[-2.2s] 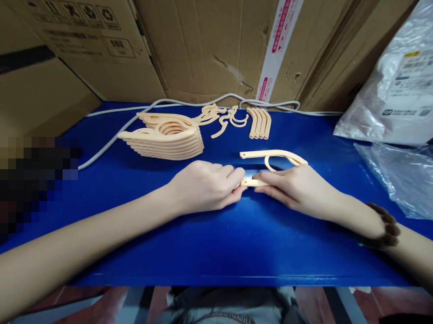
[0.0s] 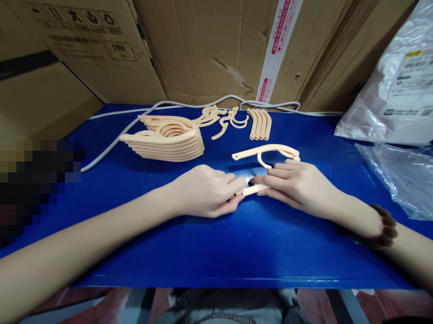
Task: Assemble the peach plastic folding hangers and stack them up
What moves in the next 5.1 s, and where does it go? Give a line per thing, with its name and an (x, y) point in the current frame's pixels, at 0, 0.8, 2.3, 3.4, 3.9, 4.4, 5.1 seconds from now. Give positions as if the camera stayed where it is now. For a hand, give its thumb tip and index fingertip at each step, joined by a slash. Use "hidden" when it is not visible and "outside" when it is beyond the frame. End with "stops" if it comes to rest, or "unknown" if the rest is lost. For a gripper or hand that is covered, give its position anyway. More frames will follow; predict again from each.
peach folding hanger: (269, 166) (263, 167) (272, 175) (271, 174) (271, 174) (261, 177) (241, 192)
left hand: (240, 194)/(231, 193) (228, 178)/(222, 180) (230, 177)/(248, 177) (237, 192)/(250, 183) (238, 183)/(250, 172) (230, 170)/(225, 173) (240, 183)/(240, 172)
right hand: (262, 190)/(254, 182) (276, 167)/(273, 165) (276, 161)/(276, 161) (275, 164)/(280, 169) (276, 165)/(274, 167) (270, 178)/(267, 178) (255, 205)/(248, 202)

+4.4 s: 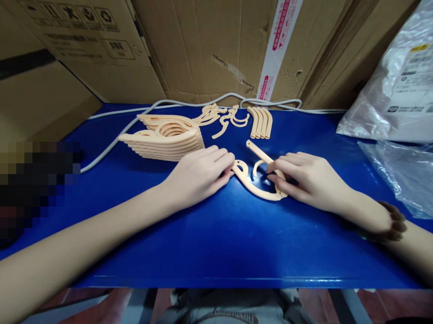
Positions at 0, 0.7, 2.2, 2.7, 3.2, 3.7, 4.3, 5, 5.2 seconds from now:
peach folding hanger: (262, 176) (242, 192) (229, 184) (227, 184) (229, 180) (228, 177) (230, 172) stops
peach hanger end piece: (223, 126) (223, 126) (220, 127) (250, 150) (269, 172) (275, 170) (275, 166) (270, 173) (272, 175)
left hand: (232, 169)/(227, 172) (242, 183)/(242, 171) (226, 169)/(228, 172) (225, 171)/(226, 172) (228, 164)/(229, 165) (252, 202)/(250, 188) (250, 189)/(247, 186) (250, 186)/(247, 183) (250, 187)/(250, 179)
right hand: (272, 177)/(268, 177) (257, 205)/(250, 202) (234, 132)/(217, 131) (273, 164)/(261, 162) (271, 180)/(272, 171) (280, 172)/(282, 176) (280, 172)/(274, 174) (277, 179)/(270, 184) (270, 186)/(261, 180)

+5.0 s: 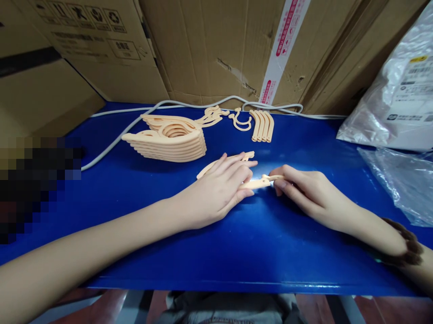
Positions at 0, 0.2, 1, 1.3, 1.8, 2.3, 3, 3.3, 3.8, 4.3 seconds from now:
peach folding hanger: (230, 173) (230, 174) (232, 175) (232, 175) (232, 177) (232, 179) (235, 182) (237, 182) (239, 186) (244, 198)
peach hanger end piece: (273, 178) (274, 179) (274, 183) (273, 185) (273, 189) (275, 194) (280, 199) (281, 201) (282, 206) (301, 223)
left hand: (251, 190)/(248, 186) (251, 191)/(251, 183) (253, 194)/(250, 190) (252, 194)/(250, 190) (252, 196)/(250, 192) (252, 198)/(251, 196) (253, 202)/(252, 199) (253, 204)/(252, 201) (254, 209)/(250, 208) (245, 189)/(252, 179)
right hand: (278, 183)/(272, 188) (272, 191)/(262, 184) (274, 189)/(259, 184) (275, 191)/(262, 181) (273, 192)/(267, 181) (273, 195)/(269, 185) (271, 199)/(282, 202) (271, 200)/(286, 207) (271, 206)/(285, 212) (276, 238)/(296, 224)

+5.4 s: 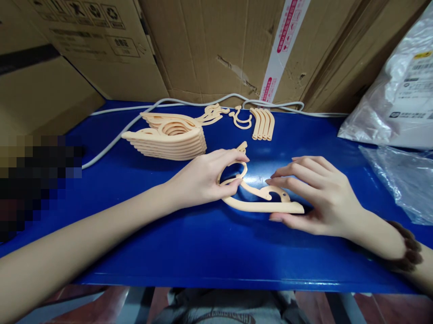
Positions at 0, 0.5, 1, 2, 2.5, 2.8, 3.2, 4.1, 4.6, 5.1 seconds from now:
peach folding hanger: (245, 189) (243, 189) (243, 187) (246, 194) (255, 193) (259, 192) (249, 193) (258, 181) (258, 180) (209, 149)
peach hanger end piece: (269, 192) (269, 199) (263, 195) (259, 191) (260, 180) (250, 181) (233, 181) hidden hidden hidden
left hand: (238, 179)/(248, 162) (238, 181)/(251, 166) (238, 185)/(256, 170) (237, 179)/(252, 175) (233, 190)/(240, 182) (239, 201)/(244, 189) (241, 212)/(252, 174) (249, 207)/(258, 164) (247, 193)/(263, 159) unknown
right hand: (270, 215)/(272, 187) (268, 217)/(263, 195) (266, 210)/(257, 191) (274, 196)/(262, 183) (270, 196)/(264, 181) (266, 222)/(255, 182) (271, 200)/(264, 173) (278, 182)/(283, 192) (284, 179)/(288, 192) (274, 192)/(261, 171)

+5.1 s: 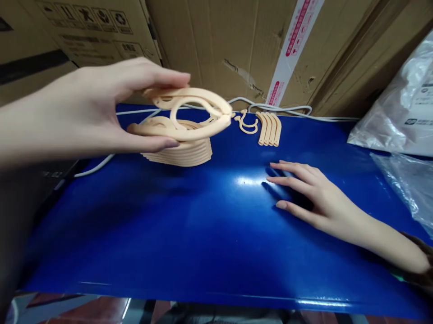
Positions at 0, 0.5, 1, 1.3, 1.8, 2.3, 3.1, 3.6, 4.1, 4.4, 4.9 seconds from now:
peach folding hanger: (215, 158) (172, 129) stops
peach hanger hook: (248, 127) (248, 127) (248, 127) (248, 127) (248, 127) (248, 127) (248, 127) (248, 127) (248, 128) (257, 138) (255, 161)
bunch of peach hanger end pieces: (217, 119) (217, 119) (217, 119) (217, 119) (217, 119) (217, 119) (217, 119) (216, 116) (230, 133) stops
right hand: (281, 203)/(268, 181) (280, 204)/(265, 176) (281, 204)/(265, 176) (280, 204)/(265, 176) (281, 204)/(265, 177) (280, 204)/(266, 178) (261, 160)/(251, 144) (218, 131)/(197, 127) (254, 135)/(235, 131) (250, 134)/(262, 134) (270, 139)/(269, 144)

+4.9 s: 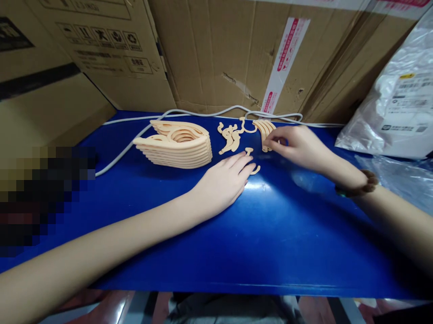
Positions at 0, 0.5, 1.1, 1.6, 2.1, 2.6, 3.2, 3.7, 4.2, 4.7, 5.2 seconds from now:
peach hanger hook: (252, 163) (252, 176) (250, 173) (252, 170) (261, 169) (273, 193) (282, 149) (272, 161) (271, 158) (273, 165) (276, 163)
curved peach hanger arm: hidden (277, 135) (280, 139) (273, 175) (277, 173) (280, 166) (280, 166) (272, 170) (269, 171) (262, 173) (262, 173)
curved peach hanger arm: (266, 130) (266, 130) (266, 130) (274, 144) (265, 174) (264, 171) (260, 177) (236, 197) (243, 189) (245, 191) (249, 193)
left hand: (247, 178)/(252, 168) (250, 187)/(251, 182) (252, 187)/(255, 183) (251, 182)/(257, 179) (259, 197)/(265, 196) (265, 221)/(277, 220) (263, 211)/(262, 194) (254, 196)/(244, 181) (237, 193)/(247, 184) (238, 196)/(250, 185) (251, 196)/(247, 193)
right hand: (264, 143)/(264, 147) (280, 156)/(274, 149) (279, 164)/(274, 160) (277, 170)/(267, 157) (278, 179)/(273, 171) (280, 179)/(265, 175) (280, 158)/(293, 168) (276, 170)/(271, 173) (267, 174)/(271, 172) (269, 173)/(264, 179) (269, 174)/(263, 179)

